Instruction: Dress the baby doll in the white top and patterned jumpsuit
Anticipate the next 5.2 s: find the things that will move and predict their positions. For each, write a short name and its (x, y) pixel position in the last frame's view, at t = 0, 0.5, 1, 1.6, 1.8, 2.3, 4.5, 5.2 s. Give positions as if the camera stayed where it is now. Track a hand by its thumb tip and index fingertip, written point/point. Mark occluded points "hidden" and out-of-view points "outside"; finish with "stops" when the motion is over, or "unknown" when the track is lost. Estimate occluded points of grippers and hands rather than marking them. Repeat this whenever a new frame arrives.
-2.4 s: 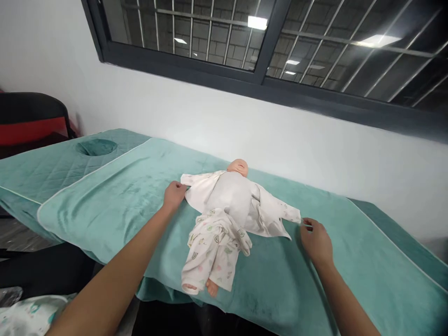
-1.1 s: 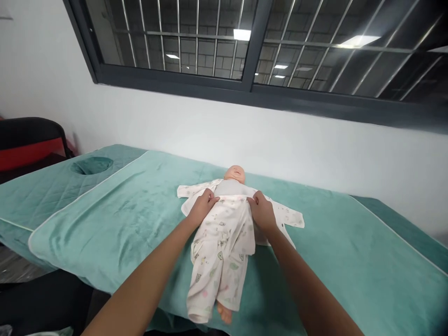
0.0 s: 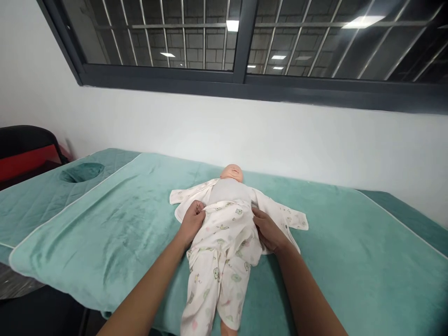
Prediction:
patterned baby pants: (223, 256) (226, 258) (229, 246) (230, 248) (229, 248) (231, 248) (227, 247) (227, 247)
left hand: (207, 211)/(203, 212) (214, 210)/(212, 210) (214, 186)/(209, 191) (212, 190)/(213, 195) (210, 193)/(213, 196) (210, 191)/(213, 196) (214, 196)/(214, 197) (212, 194)/(211, 196)
right hand: (247, 216)/(243, 213) (254, 209)/(252, 205) (247, 192)/(248, 196) (246, 193)/(247, 196) (244, 193)/(244, 195) (244, 189)/(243, 192) (250, 203)/(248, 205) (246, 205)/(241, 206)

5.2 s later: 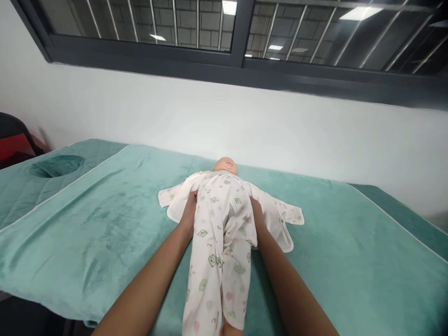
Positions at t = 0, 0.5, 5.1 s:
patterned baby pants: (223, 245) (222, 245) (232, 258)
left hand: (206, 191)/(205, 192) (207, 194)/(206, 191) (194, 250)/(197, 260)

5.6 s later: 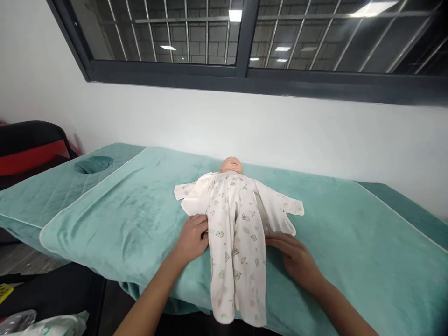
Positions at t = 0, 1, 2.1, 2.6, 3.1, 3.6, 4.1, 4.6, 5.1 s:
patterned baby pants: (236, 243) (234, 254) stops
white baby top: (266, 203) (225, 201) (231, 203) stops
left hand: (204, 230)/(209, 236) (189, 205)/(192, 200) (231, 173)/(231, 177) (234, 166)/(233, 171) (232, 171)/(234, 173) (233, 170)/(233, 172) (236, 170)/(232, 174) (237, 173)/(232, 175) (233, 176)/(234, 172)
right hand: (286, 250)/(265, 242) (247, 224)/(239, 220) (233, 177)/(237, 180) (236, 167)/(234, 171) (233, 171)/(233, 173) (234, 172)/(234, 170) (235, 178)/(234, 174) (237, 177)/(235, 173) (238, 175)/(237, 174)

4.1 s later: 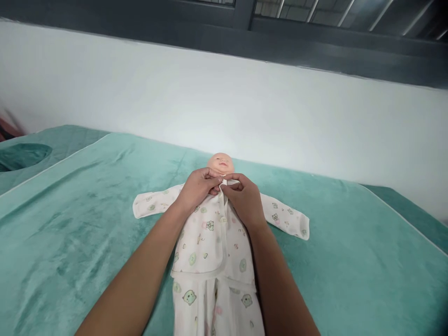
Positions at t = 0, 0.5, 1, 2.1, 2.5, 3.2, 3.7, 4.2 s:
left hand: (227, 177)/(221, 182) (228, 181)/(221, 182) (223, 185)/(224, 179) (219, 183)/(223, 175) (219, 185)/(221, 178) (216, 185)/(220, 179) (217, 193)/(218, 197) (222, 194)/(219, 199)
right hand: (225, 187)/(224, 180) (228, 187)/(225, 180) (230, 184)/(228, 181) (227, 184)/(227, 181) (226, 187)/(226, 183) (226, 185)/(226, 183) (218, 204)/(233, 209) (227, 190)/(231, 200)

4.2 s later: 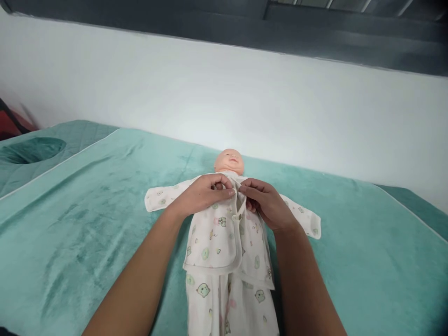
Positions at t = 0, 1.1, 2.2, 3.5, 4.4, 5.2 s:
left hand: (235, 191)/(231, 196) (235, 188)/(229, 200) (233, 192)/(234, 188) (223, 182)/(234, 178) stops
right hand: (240, 187)/(243, 197) (236, 198)/(237, 191) (238, 192)/(237, 190) (249, 184)/(237, 183) (239, 176)/(235, 176) (238, 173)/(237, 177)

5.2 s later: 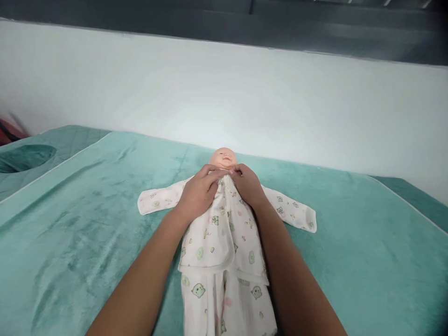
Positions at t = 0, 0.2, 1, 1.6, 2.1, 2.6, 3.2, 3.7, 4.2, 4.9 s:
left hand: (215, 180)/(229, 176) (214, 181)/(230, 174) (216, 179)/(231, 171) (218, 179)/(227, 175) (223, 179)/(232, 176) (222, 180)/(229, 178) (220, 180)/(227, 181) (222, 176)/(226, 181) (224, 177)/(230, 177) (216, 173)/(229, 171)
right hand: (232, 171)/(230, 175) (231, 171)/(230, 175) (233, 171)/(231, 175) (243, 168)/(240, 170) (235, 176)/(230, 175) (233, 181)/(230, 180) (234, 180)/(230, 180) (231, 181)/(230, 182) (231, 178)/(227, 178) (229, 171)/(229, 173)

